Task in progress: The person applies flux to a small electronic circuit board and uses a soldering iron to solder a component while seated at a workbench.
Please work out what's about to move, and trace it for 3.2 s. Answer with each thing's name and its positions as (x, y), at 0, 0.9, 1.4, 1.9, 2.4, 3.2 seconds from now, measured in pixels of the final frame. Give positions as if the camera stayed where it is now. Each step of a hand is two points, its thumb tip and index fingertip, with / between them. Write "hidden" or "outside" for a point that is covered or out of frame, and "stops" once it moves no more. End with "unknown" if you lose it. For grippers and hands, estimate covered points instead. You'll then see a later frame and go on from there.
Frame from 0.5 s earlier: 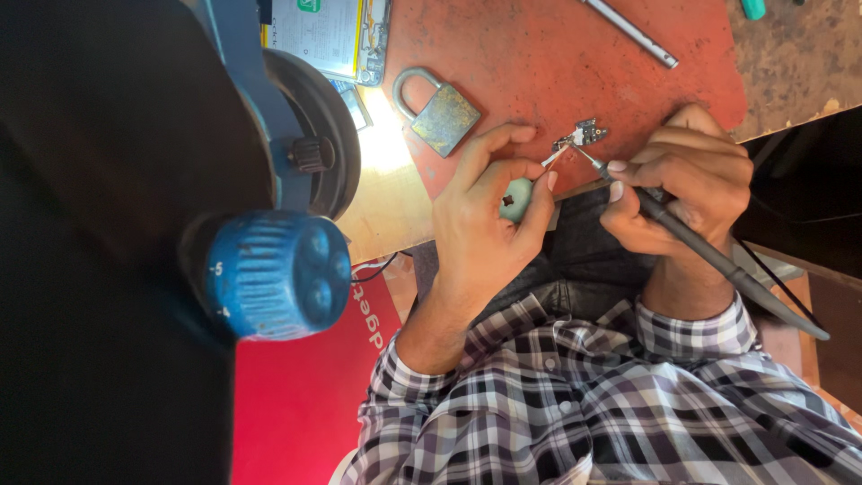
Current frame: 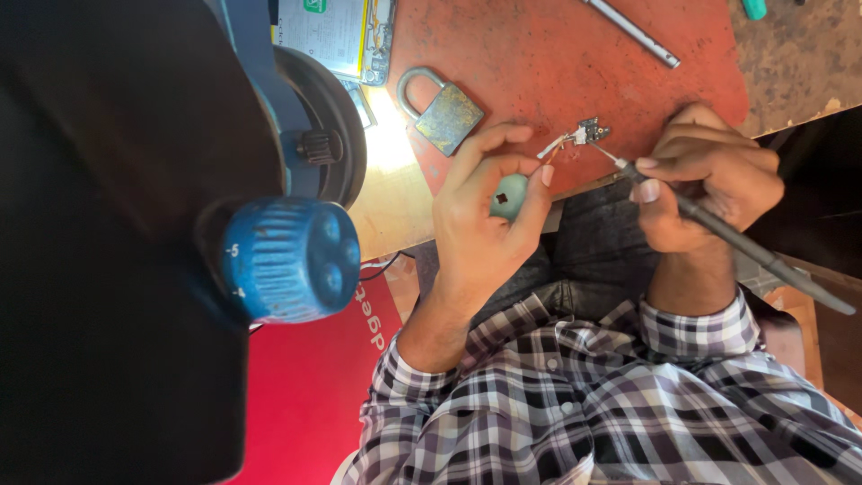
grey soldering iron: (721, 229) (701, 236) (701, 237) (701, 240) (704, 238) (697, 243)
right hand: (639, 172)/(652, 164) (614, 177)/(629, 172) (614, 177)/(630, 175) (611, 177)/(628, 173) (612, 178)/(629, 171) (609, 182)/(624, 177)

